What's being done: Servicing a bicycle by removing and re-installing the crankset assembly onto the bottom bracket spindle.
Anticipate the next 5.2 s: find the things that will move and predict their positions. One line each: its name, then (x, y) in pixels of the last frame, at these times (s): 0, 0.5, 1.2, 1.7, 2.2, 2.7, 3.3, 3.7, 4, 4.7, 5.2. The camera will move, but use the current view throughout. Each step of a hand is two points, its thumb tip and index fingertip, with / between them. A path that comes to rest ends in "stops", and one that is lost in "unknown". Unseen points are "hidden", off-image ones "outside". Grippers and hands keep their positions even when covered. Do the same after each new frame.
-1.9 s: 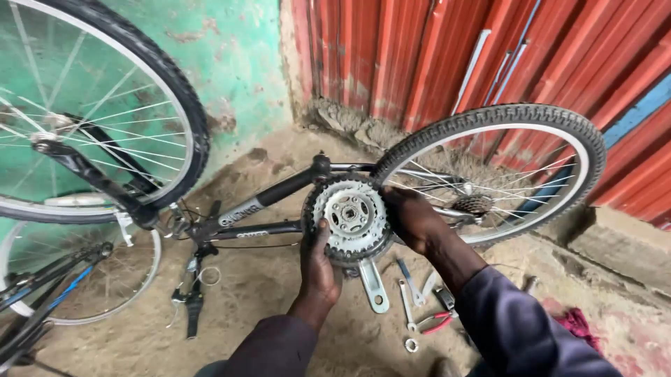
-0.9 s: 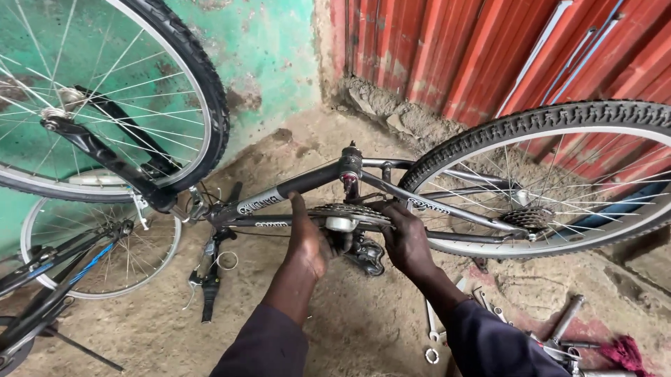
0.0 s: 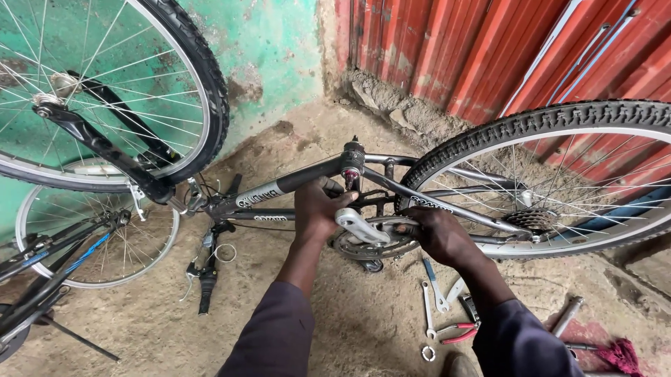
silver crankset with chainrings: (375, 235) (378, 232) (359, 192) stops
left hand: (358, 197)/(345, 196) (346, 192)/(350, 190) (320, 161)/(310, 171) (339, 194)/(320, 182) (339, 192)/(324, 183) (346, 183)/(330, 164) (348, 183)/(325, 166) (345, 188)/(321, 179) (336, 183)/(314, 169) (348, 197)/(323, 142) (347, 197)/(335, 141)
right hand: (407, 231)/(404, 218) (410, 228)/(408, 215) (386, 189)/(386, 206) (383, 189)/(384, 201) (369, 182)/(395, 190) (375, 198)/(393, 204) (368, 170)/(374, 161) (379, 167)/(386, 167) (378, 186)/(399, 181) (370, 207)/(385, 191) (416, 216)/(419, 197)

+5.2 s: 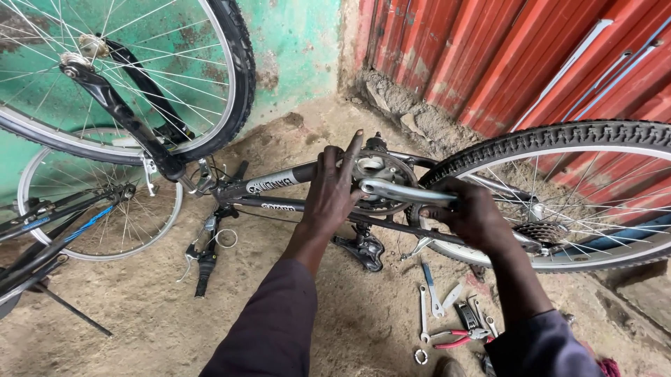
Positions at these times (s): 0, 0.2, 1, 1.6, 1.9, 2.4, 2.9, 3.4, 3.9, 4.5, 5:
silver crankset with chainrings: (372, 183) (372, 184) (370, 179) (372, 177) (373, 179) (374, 178) (371, 179) (336, 205) (345, 211) (366, 201) (347, 201)
left hand: (360, 190)/(355, 133) (359, 189)/(362, 130) (352, 188)/(329, 146) (352, 181)/(333, 138) (355, 186)/(335, 149) (367, 182)/(333, 160) (365, 184)/(334, 160) (340, 209)/(308, 178) (336, 191)/(313, 180) (348, 190)/(327, 168) (336, 212)/(316, 182)
right hand: (430, 214)/(434, 196) (418, 208)/(422, 205) (415, 212)/(430, 209) (409, 213)/(426, 212) (413, 213)/(423, 209) (409, 210)/(412, 207) (403, 215)/(414, 217) (380, 240)/(386, 236) (393, 242)/(401, 218) (421, 211)/(420, 208) (382, 237)/(399, 242)

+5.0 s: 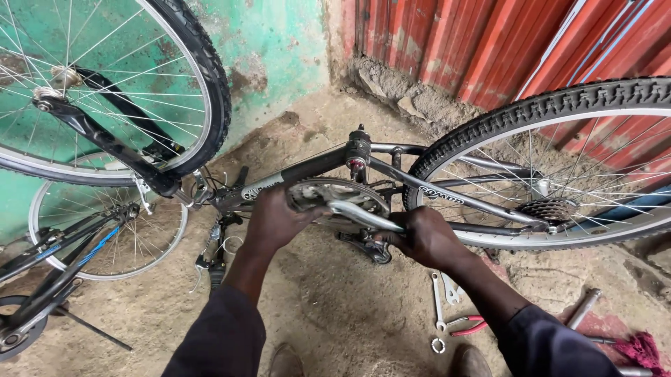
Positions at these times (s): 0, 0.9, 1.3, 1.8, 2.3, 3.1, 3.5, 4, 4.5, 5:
silver crankset with chainrings: (338, 202) (358, 182) (351, 177) (354, 172) (355, 176) (357, 186) (360, 207) (374, 211) (365, 194) (350, 188)
left hand: (327, 214)/(305, 185) (354, 183)/(329, 170) (343, 178)/(308, 162) (348, 177)/(314, 168) (350, 178)/(310, 159) (310, 166)/(330, 150) (336, 167)/(343, 175) (344, 173)/(359, 176) (346, 215)/(350, 165) (343, 191)/(331, 157)
right hand: (378, 235)/(396, 238) (404, 202)/(414, 197) (376, 210)/(391, 213) (405, 209)/(418, 203) (405, 189)/(425, 172) (412, 195)/(421, 193) (420, 225)/(430, 230) (430, 251)/(450, 270) (423, 226)/(440, 243) (400, 222)/(426, 205)

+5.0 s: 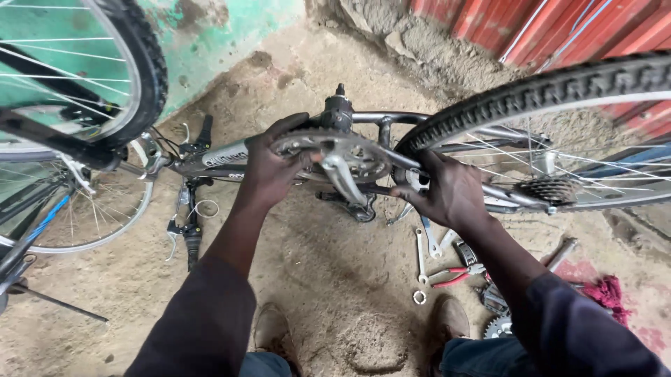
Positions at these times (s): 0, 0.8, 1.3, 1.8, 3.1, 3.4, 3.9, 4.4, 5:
silver crankset with chainrings: (331, 157) (332, 149) (335, 144) (339, 147) (337, 147) (339, 144) (338, 144) (336, 142) (335, 150)
left hand: (324, 159)/(306, 117) (328, 141)/(308, 116) (318, 151)/(303, 134) (337, 154)/(314, 127) (338, 155)/(289, 117) (335, 150)/(290, 125) (330, 148)/(282, 121) (328, 148)/(281, 120) (330, 164)/(279, 117)
right hand: (391, 193)/(420, 171) (373, 190)/(418, 158) (369, 194)/(421, 154) (367, 180)/(423, 155) (389, 175)/(420, 154) (394, 173)/(422, 153) (392, 175)/(422, 154) (424, 169)/(449, 169) (449, 181)/(466, 179)

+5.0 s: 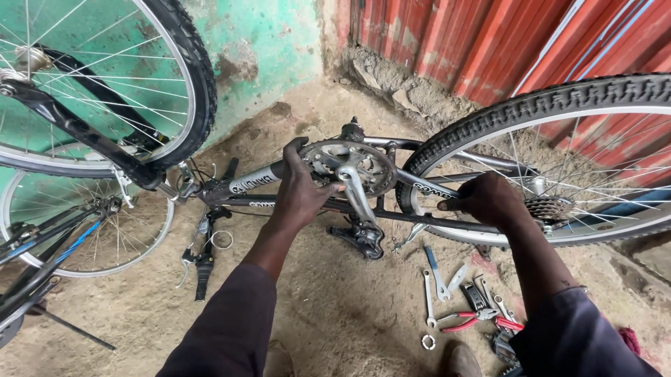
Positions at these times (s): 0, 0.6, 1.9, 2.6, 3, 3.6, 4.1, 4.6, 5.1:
left hand: (339, 184)/(300, 144) (343, 185)/(302, 142) (311, 163)/(309, 164) (314, 161)/(312, 155) (341, 170)/(316, 144) (340, 168)/(324, 151) (342, 166)/(320, 148) (326, 194)/(294, 180) (344, 178)/(329, 186)
right hand: (443, 205)/(458, 205) (444, 203)/(457, 196) (393, 183)/(396, 174) (393, 179)/(399, 173) (387, 182)/(412, 166) (384, 188)/(402, 171) (381, 191)/(400, 170) (399, 188)/(414, 169) (400, 200)/(412, 181)

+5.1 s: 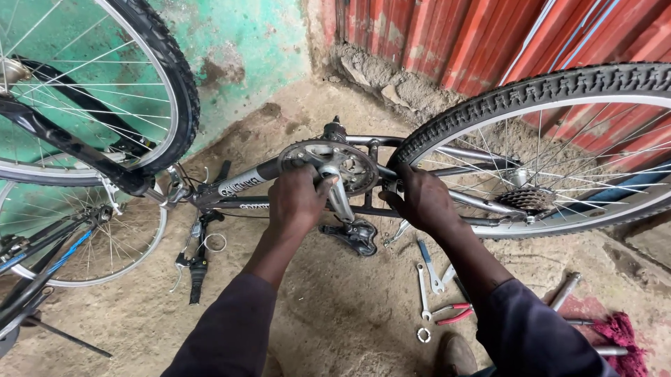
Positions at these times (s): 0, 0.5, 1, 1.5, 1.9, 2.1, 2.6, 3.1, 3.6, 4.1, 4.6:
silver crankset with chainrings: (328, 170) (329, 167) (332, 168) (334, 170) (336, 170) (337, 169) (335, 169) (332, 171) (339, 169) (343, 167) (344, 166)
left hand: (328, 179)/(314, 188) (325, 175)/(313, 185) (321, 176)/(314, 184) (322, 179)/(310, 129) (322, 178)/(306, 139) (327, 177)/(309, 138) (323, 176)/(310, 135) (290, 186)/(282, 172) (294, 167)/(290, 163) (297, 168)/(289, 159) (332, 173)/(314, 139)
right hand: (385, 199)/(396, 180) (388, 199)/(400, 181) (387, 194)/(398, 175) (343, 196)/(362, 142) (345, 193)/(365, 147) (346, 192)/(366, 147) (345, 197)/(367, 152) (362, 191)/(375, 163) (365, 184)/(376, 175) (369, 186)/(382, 173) (366, 184)/(377, 166)

